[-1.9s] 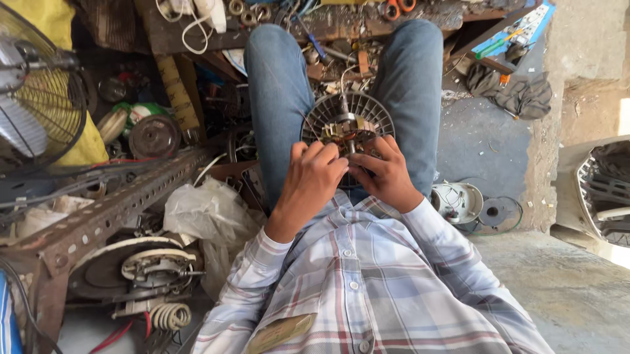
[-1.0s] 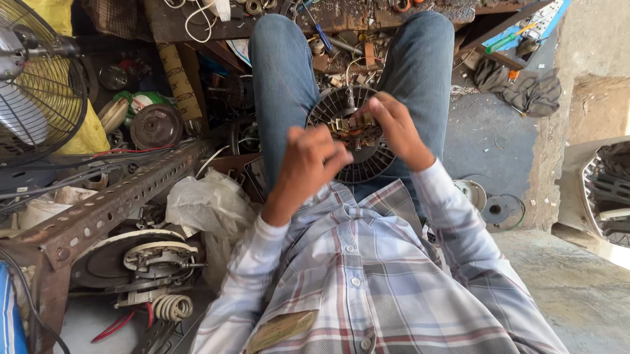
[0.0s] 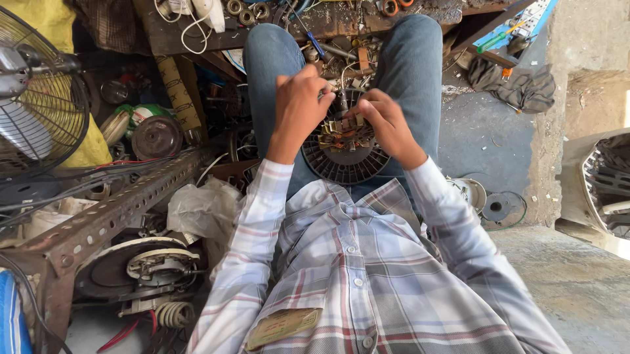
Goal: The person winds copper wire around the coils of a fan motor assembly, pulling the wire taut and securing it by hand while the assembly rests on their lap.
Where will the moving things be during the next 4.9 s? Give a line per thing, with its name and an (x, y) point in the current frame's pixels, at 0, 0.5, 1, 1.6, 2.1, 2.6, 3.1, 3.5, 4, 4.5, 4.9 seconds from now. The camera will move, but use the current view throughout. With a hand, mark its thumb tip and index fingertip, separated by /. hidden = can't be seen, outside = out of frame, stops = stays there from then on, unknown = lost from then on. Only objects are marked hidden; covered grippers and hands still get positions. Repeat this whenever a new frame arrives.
fan motor assembly with round grille: (345, 135) (339, 128) (348, 135) (349, 131) (361, 131) (351, 134) (351, 137) (344, 134) (347, 125) (345, 133) (364, 128)
left hand: (336, 95)/(327, 97) (347, 169)/(345, 162) (361, 96)/(352, 95) (350, 161)/(346, 151) (360, 114)/(353, 118) (360, 99)/(350, 95) (364, 117)/(351, 111) (347, 97)/(336, 97) (335, 120)/(321, 122) (347, 157)/(340, 158) (360, 127)/(350, 130)
right hand: (365, 104)/(355, 115) (359, 139)/(354, 128) (359, 139)/(361, 137) (367, 114)/(359, 111) (359, 140)/(359, 139) (371, 123)/(376, 117) (365, 122)/(370, 119) (355, 141)/(361, 141) (363, 90)/(353, 103) (351, 162)/(351, 151) (355, 146)/(355, 139)

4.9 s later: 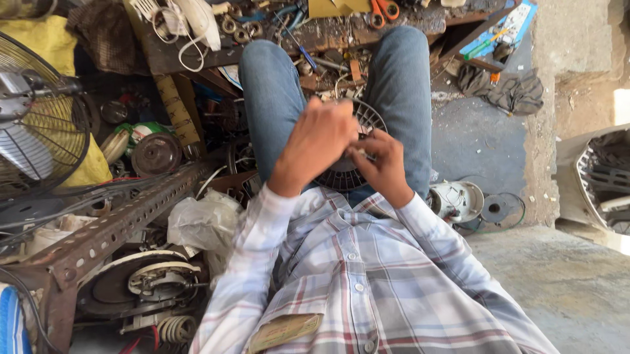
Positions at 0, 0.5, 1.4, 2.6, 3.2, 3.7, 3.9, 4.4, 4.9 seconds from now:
fan motor assembly with round grille: (360, 136) (338, 136) (355, 140) (343, 138) (334, 144) (339, 133) (343, 128) (337, 113) (329, 121)
left hand: (356, 135)/(347, 138) (331, 102)/(320, 104) (350, 127)/(348, 127) (335, 156)/(331, 158) (335, 161)/(330, 155) (344, 183)/(341, 176) (340, 153)/(333, 156) (331, 89)/(321, 87) (332, 137)/(324, 134)
right hand: (352, 153)/(352, 147) (356, 114)/(348, 118) (352, 146)/(357, 144) (347, 166)/(337, 152) (341, 131)/(332, 131) (349, 163)/(333, 153) (350, 157)/(353, 150) (360, 115)/(358, 110) (353, 103)/(340, 116)

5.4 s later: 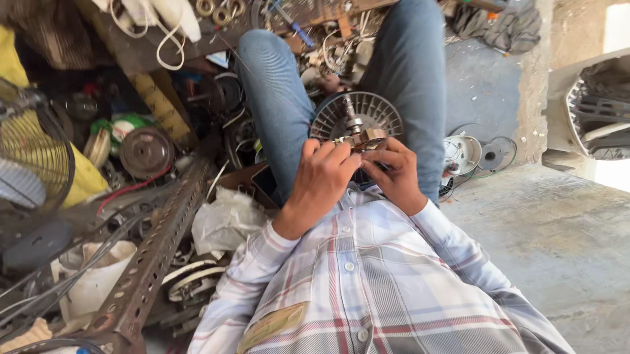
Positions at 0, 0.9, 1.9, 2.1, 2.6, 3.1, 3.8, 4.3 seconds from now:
fan motor assembly with round grille: (357, 137) (355, 136) (342, 137) (343, 136) (343, 138) (350, 142) (356, 153) (356, 156)
thin copper wire: (264, 90) hidden (254, 105) (266, 121) (257, 114) (269, 120) (279, 132) (283, 136)
left hand: (355, 165)/(353, 168) (366, 116)/(359, 112) (339, 152)/(332, 152) (324, 135)/(319, 137) (338, 151)/(332, 150) (349, 172)/(348, 168) (367, 183)/(362, 179) (368, 193)/(366, 192)
right hand: (363, 164)/(366, 156) (363, 150)/(363, 150) (359, 120)/(346, 130) (358, 123)/(344, 130) (362, 134)/(352, 117) (359, 169)/(347, 160) (383, 167)/(379, 162) (371, 185)/(359, 177)

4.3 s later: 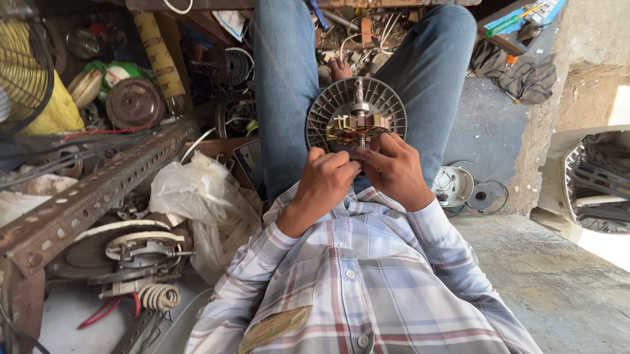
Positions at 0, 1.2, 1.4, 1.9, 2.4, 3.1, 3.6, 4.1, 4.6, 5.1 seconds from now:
thin copper wire: (286, 87) (291, 84) (290, 84) (286, 84) (283, 84) hidden hidden hidden hidden (284, 71)
left hand: (360, 170)/(358, 169) (359, 162)/(357, 156) (355, 166)/(355, 159) (354, 90)/(346, 90) (363, 148)/(356, 146) (377, 86)/(367, 91) (351, 122)/(341, 122) (356, 157)/(353, 156) (365, 87)/(353, 87) (354, 153)/(348, 148)
right hand: (364, 163)/(355, 149) (383, 117)/(375, 110) (361, 162)/(359, 148) (375, 127)/(378, 127) (384, 103)/(364, 114) (367, 132)/(370, 135) (374, 94)/(358, 111) (363, 158)/(361, 146) (382, 121)/(382, 118) (380, 108)/(371, 102)

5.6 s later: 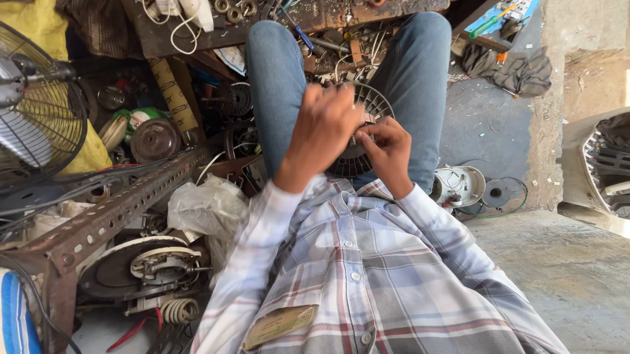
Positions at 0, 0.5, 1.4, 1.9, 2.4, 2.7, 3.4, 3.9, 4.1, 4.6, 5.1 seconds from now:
fan motor assembly with round grille: (361, 125) (348, 128) (345, 128) (343, 124) (349, 126) (345, 130) (346, 125) (345, 123) (346, 123) (355, 127) (350, 126)
thin copper wire: hidden hidden hidden (276, 93) (273, 80) (259, 63) (275, 101) (279, 99) (281, 102) hidden hidden
left hand: (358, 116)/(351, 121) (331, 96)/(323, 99) (336, 84)/(327, 83) (355, 165)/(350, 161) (332, 133)/(332, 128) (309, 96)/(300, 98) (341, 158)/(336, 154) (339, 147)/(337, 145) (350, 166)/(348, 166) (353, 91)/(350, 98) (333, 118)/(322, 121)
right hand: (358, 135)/(361, 133) (365, 94)/(354, 106) (369, 117)/(367, 118) (363, 121)/(360, 107) (360, 144)/(359, 129) (361, 135)/(362, 124) (348, 153)/(335, 141) (352, 143)/(346, 132) (352, 151)/(338, 138) (356, 135)/(359, 135) (369, 90)/(351, 104)

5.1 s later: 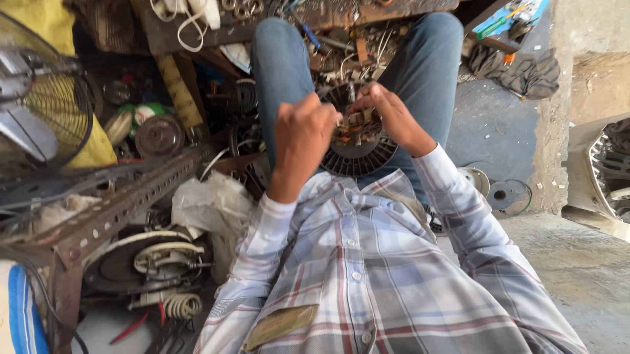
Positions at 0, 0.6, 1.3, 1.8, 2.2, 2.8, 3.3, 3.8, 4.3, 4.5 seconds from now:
thin copper wire: hidden (281, 91) (282, 94) (282, 96) (280, 93) (278, 90) (277, 85) (276, 79) (275, 72) (274, 81)
left hand: (339, 117)/(328, 121) (355, 157)/(352, 153) (334, 99)/(324, 102) (353, 161)/(352, 155) (350, 93)/(346, 97) (351, 147)/(347, 145) (357, 147)/(353, 148) (365, 93)/(359, 98) (337, 125)/(333, 127) (346, 143)/(344, 137)
right hand: (375, 90)/(358, 104) (357, 151)/(358, 141) (369, 101)/(355, 114) (365, 151)/(353, 139) (362, 132)/(367, 131) (370, 98)/(357, 104) (355, 155)/(360, 138) (363, 130)/(366, 129) (368, 99)/(355, 113) (371, 115)/(369, 102)

